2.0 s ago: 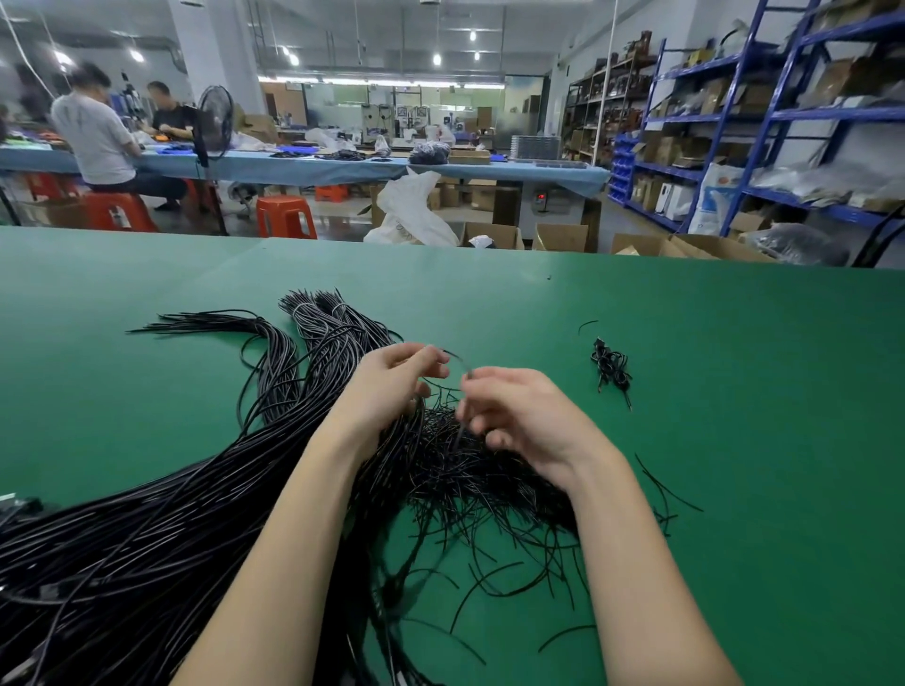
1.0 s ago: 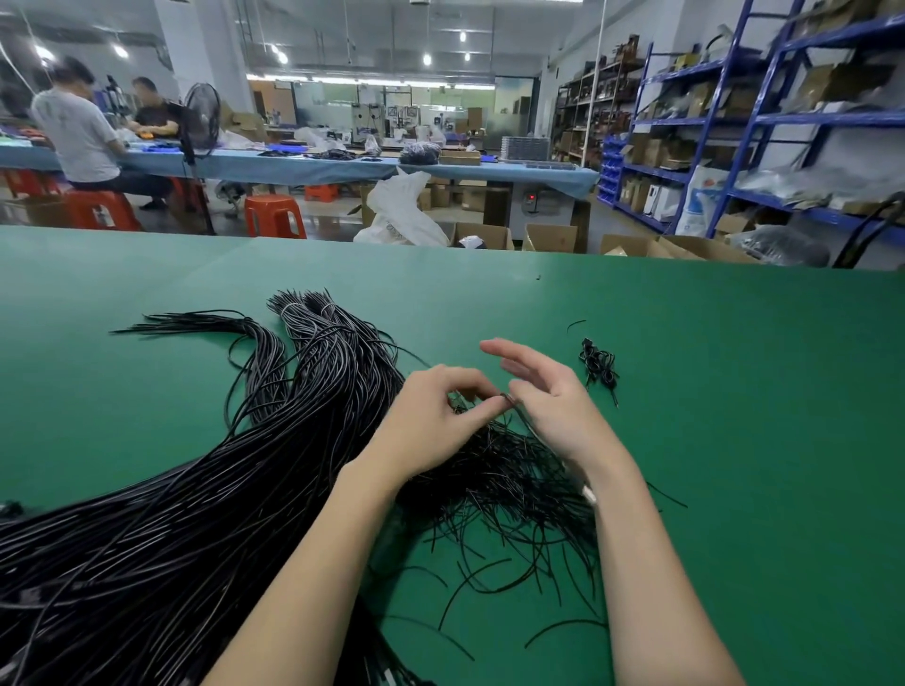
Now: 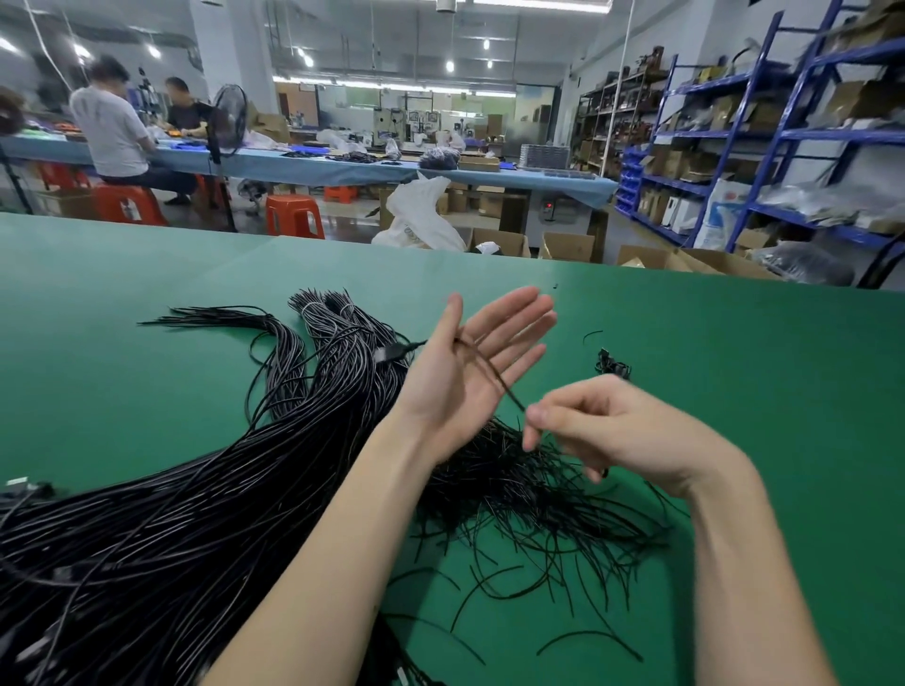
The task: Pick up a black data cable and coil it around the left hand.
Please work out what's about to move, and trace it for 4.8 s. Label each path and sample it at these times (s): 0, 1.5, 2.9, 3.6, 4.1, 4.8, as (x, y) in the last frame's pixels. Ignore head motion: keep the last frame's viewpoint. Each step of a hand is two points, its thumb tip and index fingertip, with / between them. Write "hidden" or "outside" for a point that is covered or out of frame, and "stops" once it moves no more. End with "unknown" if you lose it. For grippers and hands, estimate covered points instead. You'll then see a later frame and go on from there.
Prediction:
black USB data cable: (502, 382) (472, 371) (462, 370) (462, 412) (474, 383) (468, 377)
left hand: (461, 297)/(540, 299) (471, 310)/(511, 321) (451, 307)/(514, 307) (516, 343)/(585, 403) (490, 329)/(535, 362) (486, 325)/(532, 327)
right hand: (525, 407)/(529, 447) (476, 372)/(469, 402) (474, 364)/(481, 379) (479, 442)/(490, 454) (502, 354)/(494, 356) (475, 390)/(511, 414)

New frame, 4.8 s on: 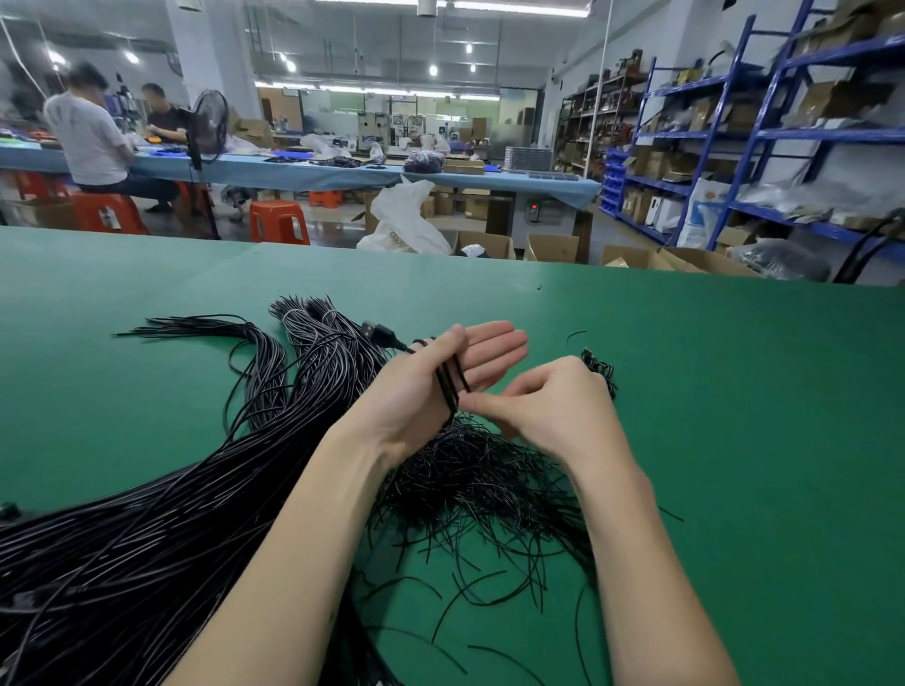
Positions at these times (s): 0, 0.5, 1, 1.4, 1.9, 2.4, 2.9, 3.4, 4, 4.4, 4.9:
black USB data cable: (447, 382) (491, 453) (470, 452) (483, 466) (479, 456) (491, 401) (480, 412) (477, 407) (486, 402) (496, 406) (501, 422)
left hand: (464, 329)/(511, 330) (545, 449)/(563, 501) (519, 437)/(522, 487) (537, 459)/(521, 509) (525, 440)/(503, 481) (536, 399)/(523, 452) (515, 453)/(511, 442) (495, 433)/(496, 423) (497, 412)/(507, 426) (512, 416)/(509, 437) (525, 404)/(529, 436)
right hand: (453, 395)/(491, 418) (456, 397)/(461, 397) (488, 400)/(484, 412) (520, 446)/(494, 461) (507, 418)/(491, 444) (514, 396)/(506, 440) (487, 396)/(479, 408) (480, 386)/(483, 398) (483, 379)/(485, 386) (485, 376)/(487, 387) (499, 373)/(506, 396)

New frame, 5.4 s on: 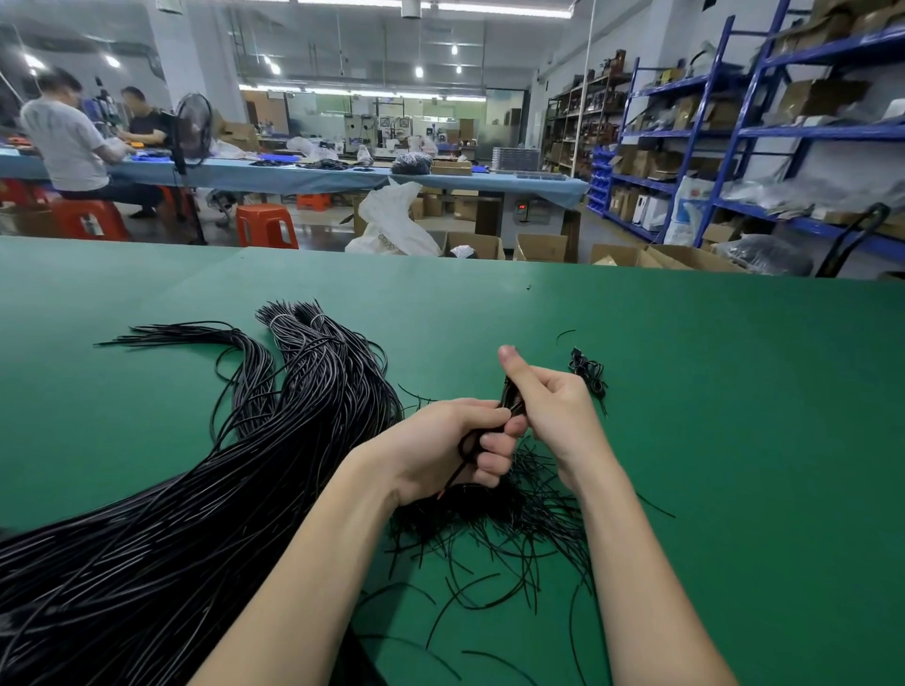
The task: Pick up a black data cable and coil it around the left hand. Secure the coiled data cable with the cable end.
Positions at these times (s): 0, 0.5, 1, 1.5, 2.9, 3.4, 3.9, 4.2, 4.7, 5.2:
black USB data cable: (498, 417) (474, 391) (443, 382) (465, 381) (501, 389) (498, 379) (499, 375) (497, 379) (489, 381) (478, 387)
black twist tie: hidden hidden hidden (487, 393) (488, 373) (487, 366) (491, 384) (483, 367) (475, 378) (474, 388)
left hand: (516, 413)/(512, 428) (481, 394)/(485, 409) (447, 379)/(468, 385) (462, 384)/(465, 411) (486, 404)/(481, 420) (496, 394)/(489, 408) (487, 377)/(480, 391) (489, 383)/(482, 397) (489, 373)/(493, 381) (474, 382)/(483, 382)
right hand: (498, 344)/(525, 405) (498, 387)/(485, 407) (475, 459)/(479, 454) (494, 368)/(496, 367) (480, 403)/(489, 412) (485, 394)/(489, 400) (488, 384)/(494, 393) (481, 386)/(481, 391) (481, 383)/(479, 374) (478, 396)/(466, 368)

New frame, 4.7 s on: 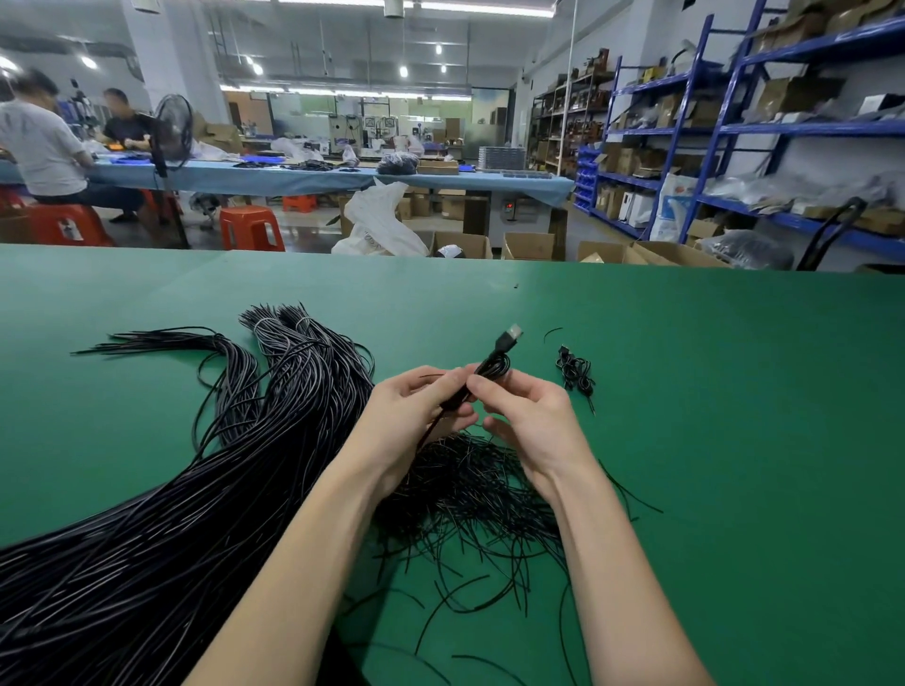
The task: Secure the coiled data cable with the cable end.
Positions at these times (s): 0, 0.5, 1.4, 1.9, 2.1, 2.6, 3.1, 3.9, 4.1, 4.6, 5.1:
black USB data cable: (474, 382) (462, 388) (489, 425) (517, 459) (520, 461) (472, 420) (461, 384) (457, 382) (467, 381) (459, 393) (459, 374)
black twist tie: (460, 379) (458, 390) (464, 403) (501, 432) (507, 435) (476, 409) (461, 383) (468, 373) (480, 370) (460, 388) (464, 378)
left hand: (473, 374)/(478, 382) (458, 383)/(468, 382) (487, 432)/(471, 426) (503, 458)/(499, 445) (511, 460)/(505, 449) (474, 425)/(465, 420) (474, 400)/(456, 391) (466, 384)/(466, 382) (474, 388)/(482, 377) (465, 391)/(466, 398) (469, 381)/(459, 370)
right hand: (466, 384)/(464, 374) (463, 397)/(450, 369) (488, 430)/(476, 435) (500, 437)/(485, 461) (505, 446)/(495, 456) (466, 397)/(463, 399) (472, 390)/(466, 381) (472, 379)/(472, 384) (482, 376)/(483, 381) (469, 386)/(465, 386) (468, 377)/(468, 377)

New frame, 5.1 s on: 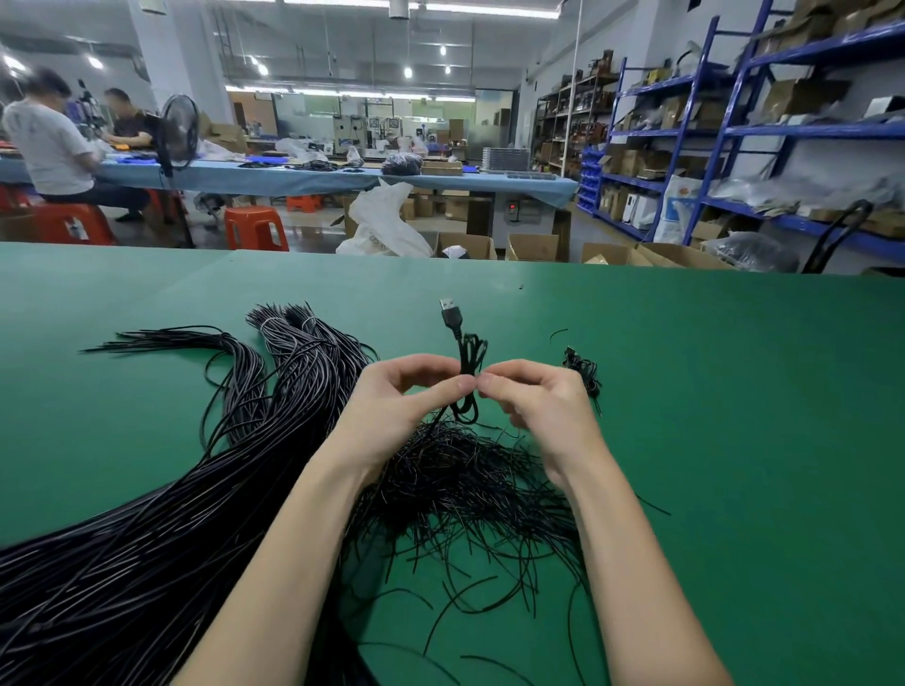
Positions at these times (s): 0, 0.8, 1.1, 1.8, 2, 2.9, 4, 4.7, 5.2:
black USB data cable: (468, 375) (450, 395) (476, 400) (454, 389) (472, 395) (461, 405) (444, 389) (467, 377) (452, 379)
black twist tie: (474, 379) (457, 387) (477, 410) (461, 386) (478, 405) (471, 409) (451, 385) (474, 374) (461, 379)
left hand: (479, 382)/(469, 371) (461, 392)/(463, 394) (474, 414)/(470, 404) (467, 392)/(468, 397) (478, 406)/(471, 401) (468, 408)/(468, 412) (460, 392)/(452, 400) (480, 385)/(466, 387) (462, 377)/(460, 388)
right hand: (477, 378)/(477, 379) (463, 383)/(463, 387) (478, 412)/(471, 421) (467, 378)/(466, 394) (477, 404)/(472, 410) (467, 412)/(467, 420) (469, 407)/(454, 387) (477, 358)/(468, 387) (472, 373)/(465, 378)

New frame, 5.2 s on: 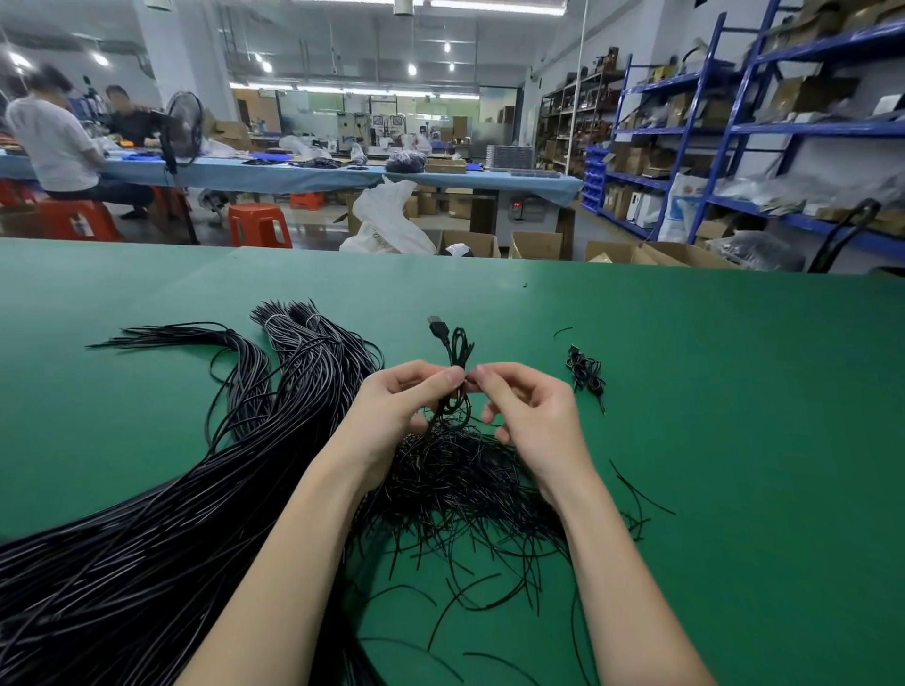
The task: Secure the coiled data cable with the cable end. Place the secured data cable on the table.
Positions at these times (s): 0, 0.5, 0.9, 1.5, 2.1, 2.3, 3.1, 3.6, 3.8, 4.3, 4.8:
black USB data cable: (457, 376) (455, 380) (442, 378) (458, 384) (463, 384) (479, 378) (575, 361) stops
left hand: (466, 375)/(465, 386) (465, 376)/(464, 387) (459, 380)/(454, 390) (471, 384)/(467, 390) (464, 382)/(467, 381) (467, 386)/(485, 372) (488, 440)/(488, 428) (486, 441)/(487, 436) (486, 442)/(487, 437) (487, 444)/(489, 440) (477, 437)/(479, 431)
right hand: (476, 370)/(470, 375) (465, 393)/(463, 399) (453, 385)/(456, 383) (471, 387)/(464, 392) (460, 388)/(467, 375) (483, 386)/(485, 368) (544, 384)/(566, 368) (527, 384)/(564, 376) (527, 387)/(558, 367) (529, 401)/(558, 383) (481, 388)/(477, 380)

